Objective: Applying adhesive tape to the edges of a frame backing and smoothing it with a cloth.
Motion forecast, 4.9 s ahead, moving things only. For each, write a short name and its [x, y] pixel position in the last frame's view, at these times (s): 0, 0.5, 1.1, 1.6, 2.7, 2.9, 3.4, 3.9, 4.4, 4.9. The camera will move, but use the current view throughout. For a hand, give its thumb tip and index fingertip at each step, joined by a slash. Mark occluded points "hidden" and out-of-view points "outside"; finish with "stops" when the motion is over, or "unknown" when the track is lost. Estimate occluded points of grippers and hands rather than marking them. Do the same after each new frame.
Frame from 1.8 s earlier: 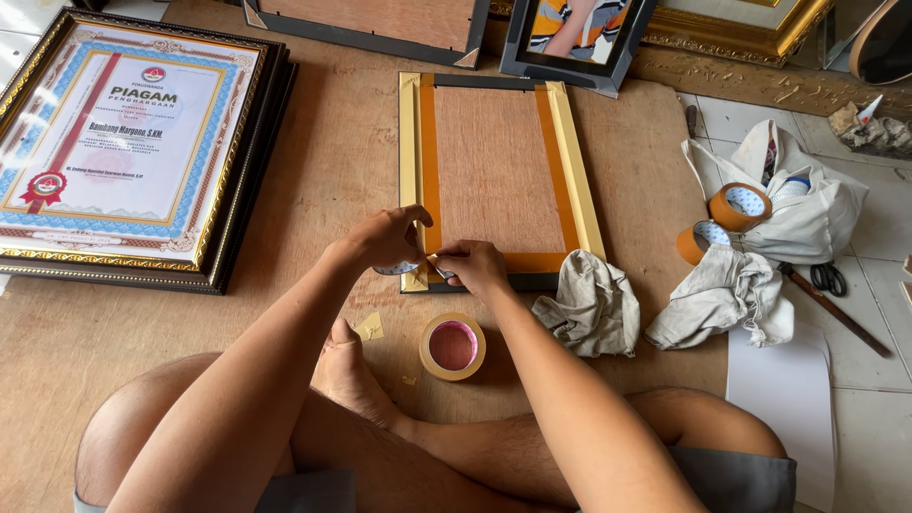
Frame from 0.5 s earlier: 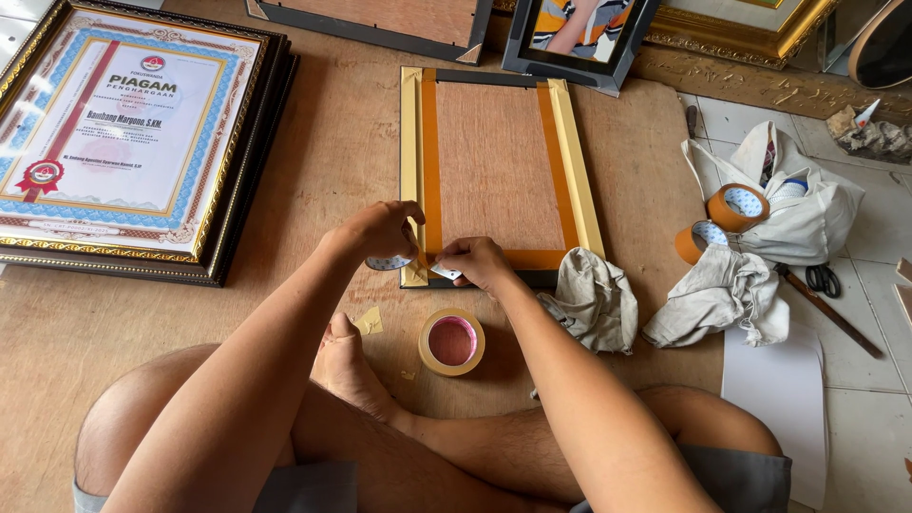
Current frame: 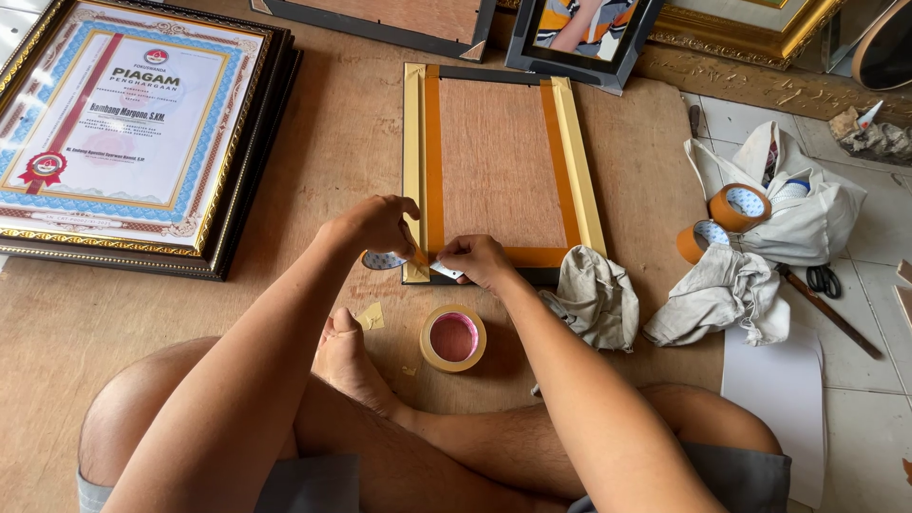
brown tape roll with blue-white core: [383, 251] [369, 203] [355, 237] [359, 240] [369, 233] stops
beige tape roll with pink core: [453, 338] [453, 338] [453, 338] [453, 338] [501, 282] [495, 283] [489, 275] [410, 260] [458, 264] [405, 269]
small metal cutter blade: [447, 271] [465, 293] [491, 338] stops
left hand: [410, 262]/[418, 224] [383, 210]/[377, 189] [396, 257]/[411, 246] [398, 267]/[410, 244] [505, 260]/[492, 251] [484, 315]/[499, 269] [473, 303]/[484, 272] [414, 282]/[417, 240] [469, 292]/[469, 246] [454, 277]/[427, 244]
right hand: [436, 260]/[440, 257] [463, 290]/[460, 282] [467, 286]/[443, 282] [473, 276]/[441, 279] [494, 287]/[511, 257] [505, 284]/[509, 274] [516, 272]/[520, 256] [563, 254]/[569, 248] [547, 246]/[520, 253] [521, 271]/[533, 251]

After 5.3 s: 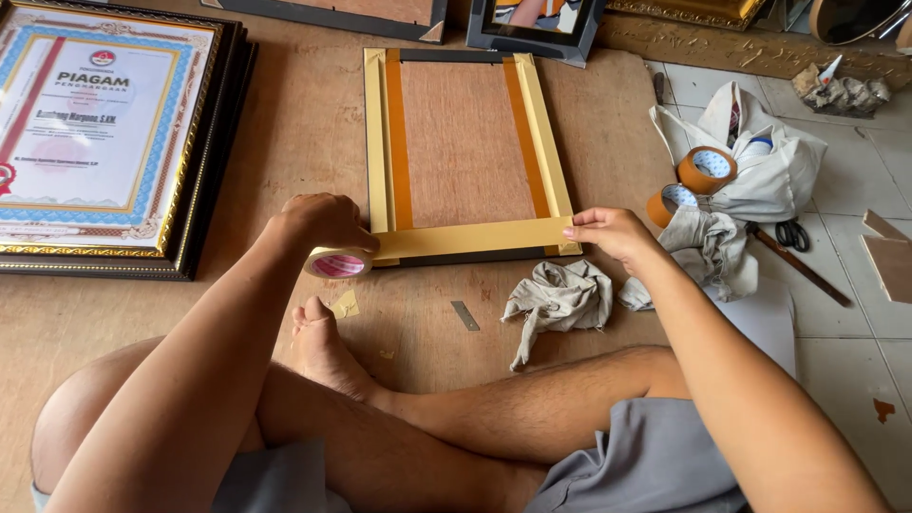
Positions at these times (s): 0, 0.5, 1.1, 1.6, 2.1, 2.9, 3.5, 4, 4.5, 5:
beige tape roll with pink core: [338, 258] [342, 259] [343, 258] [334, 254] [333, 253] [314, 246] stops
crumpled off-white wiping cloth: [560, 299] [560, 299] [560, 299] [560, 299] [560, 299] [560, 299] [560, 299] [560, 299] [560, 299] [542, 316]
left hand: [380, 254]/[355, 239] [378, 250]/[358, 236] [370, 243]/[362, 236] [371, 241]/[362, 235] [373, 241]/[360, 234] [376, 245]/[360, 234] [376, 242]/[358, 234] [374, 238]/[359, 231] [369, 235]/[360, 235] [367, 236]/[362, 237]
right hand: [565, 234]/[571, 221] [559, 239]/[559, 237] [553, 242]/[555, 240] [552, 241]/[555, 239] [554, 245]/[556, 239] [558, 254]/[557, 243] [558, 254]/[558, 243] [559, 253]/[558, 244] [562, 253]/[571, 232] [530, 298]/[531, 294]

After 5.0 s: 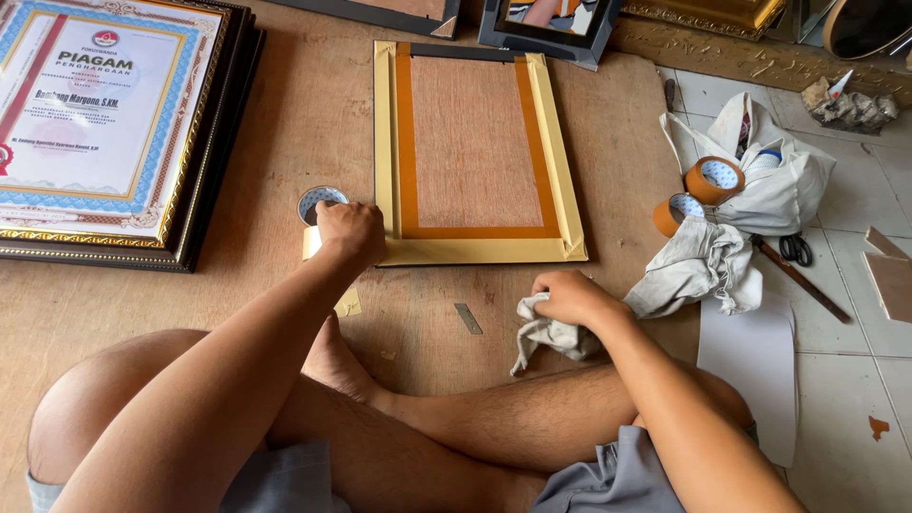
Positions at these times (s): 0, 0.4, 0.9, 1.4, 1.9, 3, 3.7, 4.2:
crumpled off-white wiping cloth: [553, 329] [550, 301] [554, 312] [549, 300] [549, 297] [465, 279] [565, 300] [542, 293]
right hand: [535, 305]/[535, 301] [533, 283]/[533, 261] [564, 295]/[559, 257] [537, 315]/[538, 263] [542, 310]/[546, 257] [413, 298]/[387, 248] [562, 314]/[557, 261] [499, 321]/[480, 266]

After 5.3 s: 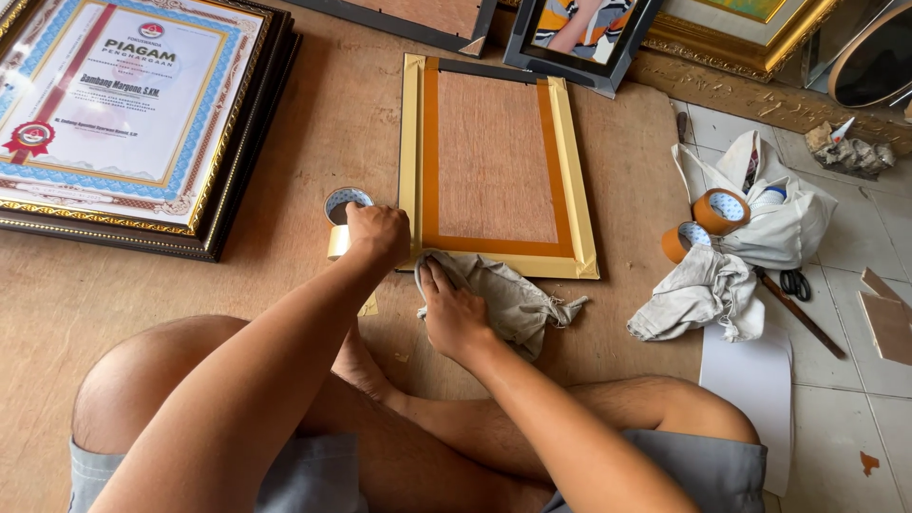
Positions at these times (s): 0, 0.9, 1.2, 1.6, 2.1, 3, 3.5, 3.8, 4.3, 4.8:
beige tape roll with pink core: [341, 242] [341, 243] [341, 241] [341, 242] [341, 241] [397, 254] stops
small metal cutter blade: [504, 343] [504, 343] [504, 343] [489, 358] [479, 331] [455, 238] [447, 254] [445, 254] [441, 253] [437, 254]
crumpled off-white wiping cloth: [494, 296] [524, 301] [564, 312] [579, 304] stops
left hand: [398, 232]/[394, 234] [396, 231]/[393, 234] [396, 231]/[393, 235] [396, 234]/[392, 237] [401, 242]/[391, 233] [427, 235]/[419, 233] stops
right hand: [434, 314]/[421, 264] [515, 313]/[478, 273] [552, 302]/[563, 255] [489, 356]/[486, 344] [479, 336]/[484, 334] [439, 250]/[440, 249] [433, 259]/[437, 252] stops

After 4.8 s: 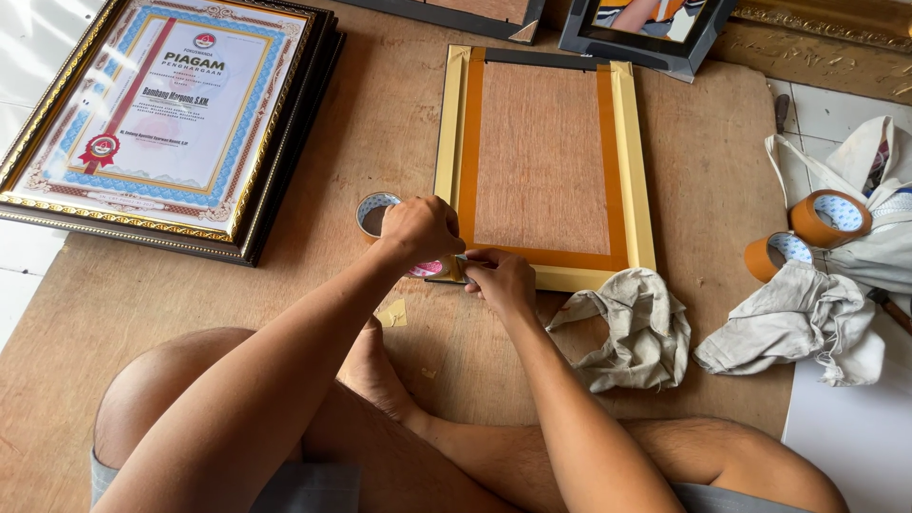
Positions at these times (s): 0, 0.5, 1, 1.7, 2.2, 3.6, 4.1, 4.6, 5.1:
beige tape roll with pink core: [428, 265] [427, 264] [426, 263] [425, 263] [425, 262] [395, 230] [336, 261] [375, 228] [329, 249]
small metal cutter blade: [463, 269] [464, 269] [464, 276] [464, 282] [463, 295] [457, 342] stops
left hand: [462, 246]/[456, 242] [462, 246]/[455, 241] [462, 246]/[453, 241] [464, 246]/[453, 242] [459, 244]/[452, 240] [426, 219]/[409, 197] [366, 295]/[369, 272] [379, 246]/[365, 233] [382, 225]/[367, 212]
right hand: [462, 266]/[468, 256] [460, 266]/[469, 256] [460, 267]/[465, 256] [460, 271]/[462, 262] [460, 290]/[456, 279] [452, 291]/[430, 248] [421, 274]/[446, 261] [422, 259]/[447, 264] [443, 255]/[451, 272]

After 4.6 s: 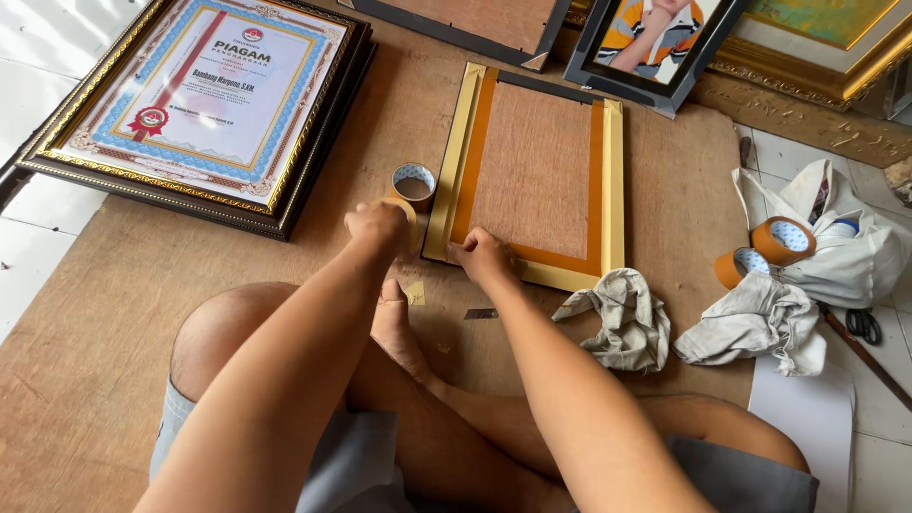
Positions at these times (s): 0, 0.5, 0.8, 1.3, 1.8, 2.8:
beige tape roll with pink core: [395, 221] [356, 234] [371, 229] stops
crumpled off-white wiping cloth: [621, 319] [621, 319] [627, 324] [614, 319] [529, 298] [629, 352]
left hand: [402, 235]/[388, 224] [412, 213]/[399, 201] [461, 253]/[439, 218] [444, 271]/[453, 237] [461, 267]/[449, 246] [473, 249]/[460, 226]
right hand: [445, 247]/[466, 254] [461, 247]/[467, 262] [544, 291]/[556, 284] [592, 330]/[601, 289] [495, 310]/[466, 275] [609, 248]/[623, 246]

